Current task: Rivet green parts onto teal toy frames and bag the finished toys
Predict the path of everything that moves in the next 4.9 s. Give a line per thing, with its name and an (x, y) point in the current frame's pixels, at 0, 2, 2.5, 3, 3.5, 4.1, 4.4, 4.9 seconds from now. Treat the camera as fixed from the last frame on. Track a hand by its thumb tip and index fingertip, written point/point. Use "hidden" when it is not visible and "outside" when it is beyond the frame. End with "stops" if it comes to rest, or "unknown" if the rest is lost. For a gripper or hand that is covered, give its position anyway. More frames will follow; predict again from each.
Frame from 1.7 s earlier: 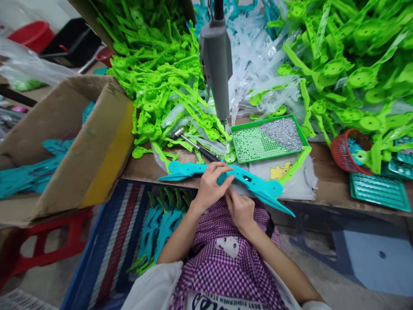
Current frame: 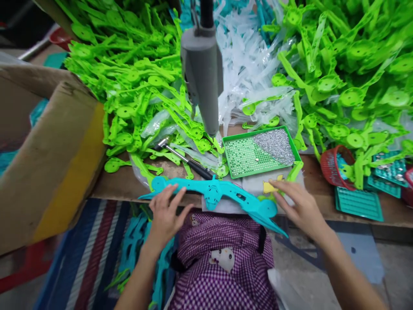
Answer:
teal toy bow frame: (213, 191) (214, 154) (216, 153) (201, 194) (197, 201) (203, 203) (203, 207) (210, 209)
green limb with clear blade: (292, 174) (311, 180) (315, 183) (276, 204) (276, 213) (290, 188) (286, 193) (289, 190)
left hand: (188, 203)/(186, 187) (186, 158)/(177, 158) (181, 165)/(184, 158) (156, 198)/(165, 185) (156, 199)/(160, 189) (252, 216)/(247, 206) (253, 218)/(246, 209) (254, 225)/(245, 209)
right hand: (274, 193)/(267, 179) (284, 138)/(283, 141) (289, 145)/(290, 144) (285, 211)/(280, 206) (282, 216)/(284, 207) (273, 213)/(267, 211) (276, 224)/(272, 222) (273, 209)/(269, 206)

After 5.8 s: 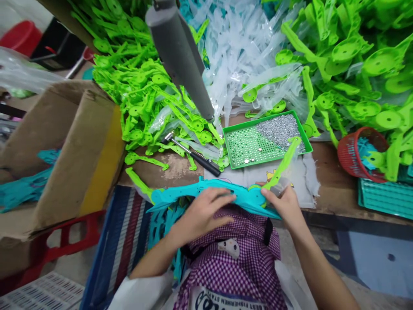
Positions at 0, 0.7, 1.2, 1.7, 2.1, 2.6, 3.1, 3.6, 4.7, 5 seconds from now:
teal toy bow frame: (205, 189) (206, 190) (208, 191) (207, 192) (205, 192) (210, 193) (223, 198) (225, 195) (199, 227) (196, 230)
green limb with clear blade: (282, 166) (282, 166) (282, 165) (283, 166) (281, 166) (276, 165) (258, 164) (277, 164) (289, 197) (293, 202)
left hand: (229, 217)/(235, 195) (227, 195)/(225, 182) (227, 199)/(222, 182) (227, 201)/(224, 183) (249, 206)/(241, 185) (255, 205)/(251, 198) (253, 217)/(253, 206) (262, 211)/(256, 201) (207, 197)/(208, 184) (202, 203)/(199, 197)
right hand: (261, 189)/(266, 180) (260, 186)/(268, 179) (259, 187)/(266, 179) (259, 186)/(265, 179) (258, 189)/(262, 181) (263, 186)/(262, 183) (262, 187)/(255, 176) (275, 174)/(268, 173) (324, 180)/(279, 194) (337, 195)/(275, 195)

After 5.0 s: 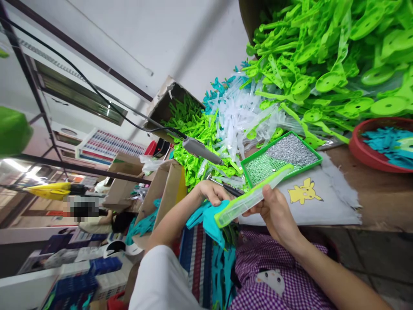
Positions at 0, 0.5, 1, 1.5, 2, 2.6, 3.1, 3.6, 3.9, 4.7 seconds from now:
teal toy bow frame: (210, 217) (228, 208) (230, 201) (225, 201) (228, 205) (228, 197) (234, 198) stops
green limb with clear blade: (253, 196) (267, 171) (275, 164) (265, 161) (281, 171) (284, 159) (294, 170) stops
left hand: (215, 207)/(223, 211) (247, 209)/(259, 199) (262, 202)/(263, 187) (258, 210)/(255, 199) (262, 216)/(265, 212) (266, 186)/(267, 176) (266, 184)/(272, 184) (265, 185)/(272, 183) (264, 185)/(272, 183) (264, 184)/(269, 186)
right hand: (264, 186)/(252, 197) (264, 175)/(263, 177) (275, 168)/(274, 172) (259, 161)/(264, 167) (274, 170)/(279, 177) (286, 152)/(287, 157) (301, 156)/(300, 164) stops

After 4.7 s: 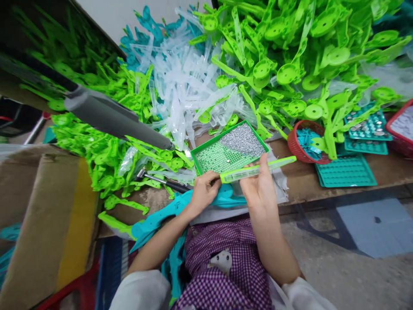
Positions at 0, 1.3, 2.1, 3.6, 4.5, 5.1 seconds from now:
teal toy bow frame: (184, 204) (180, 204) (184, 209) (176, 214) (177, 208) (174, 210)
green limb with clear blade: (255, 171) (254, 158) (254, 175) (250, 174) (255, 177) (250, 175)
left hand: (220, 179)/(224, 181) (222, 177)/(224, 179) (225, 194)/(226, 198) (214, 198)/(215, 200) (222, 194)/(223, 199) (214, 193)/(215, 197)
right hand: (263, 150)/(258, 162) (240, 174)/(244, 158) (244, 189)/(249, 174) (235, 194)/(241, 178) (243, 193)/(250, 177) (236, 191)/(245, 173)

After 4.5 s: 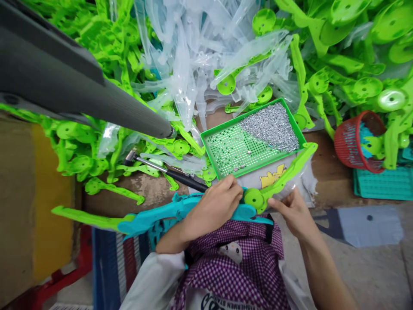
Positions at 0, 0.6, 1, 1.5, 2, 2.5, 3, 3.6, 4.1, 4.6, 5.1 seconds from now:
teal toy bow frame: (184, 209) (179, 210) (177, 210) (178, 209) (184, 210) (185, 217) (182, 216) (178, 217) (178, 220) stops
green limb with clear blade: (285, 177) (281, 176) (273, 176) (266, 173) (262, 173) (264, 189) (270, 184) (269, 180) (269, 181) (269, 181) (266, 184)
left hand: (242, 196)/(241, 199) (232, 193)/(231, 196) (226, 196)/(226, 199) (221, 200)/(225, 199) (225, 196)/(224, 201) (228, 203)/(225, 208) (226, 201)/(224, 204) (224, 201)/(221, 204) (219, 195)/(220, 197) (202, 214)/(204, 210) (198, 215)/(208, 211)
right hand: (269, 197)/(275, 175) (262, 195)/(270, 170) (253, 197)/(257, 180) (250, 197)/(255, 184) (249, 200)/(255, 191) (251, 210)/(257, 207) (250, 215)/(247, 208) (237, 211)/(237, 206) stops

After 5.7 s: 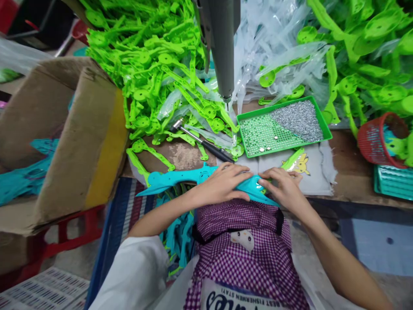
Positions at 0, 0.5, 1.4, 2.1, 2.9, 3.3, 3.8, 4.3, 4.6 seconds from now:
teal toy bow frame: (206, 177) (207, 177) (209, 178) (216, 177) (231, 181) (230, 183) (234, 183) (231, 190) (232, 188)
green limb with clear blade: (290, 164) (292, 161) (292, 161) (302, 160) (315, 158) (317, 160) (320, 161) (319, 177) (306, 181)
gray electric screwdriver: (219, 36) (219, 36) (219, 36) (219, 36) (208, 51) (235, 14) stops
left hand: (248, 197)/(254, 177) (246, 188)/(251, 168) (247, 201)/(253, 178) (260, 199)/(261, 176) (282, 198)/(276, 177) (274, 200)/(275, 169) (260, 185)/(264, 171) (211, 201)/(200, 190) (161, 210)/(168, 202)
right hand: (259, 181)/(259, 179) (259, 180)/(259, 179) (266, 180)/(257, 178) (282, 182)/(273, 175) (197, 90)/(226, 37) (272, 148)/(272, 136) (282, 194)/(286, 175) (250, 210)/(241, 196) (190, 209)/(177, 199)

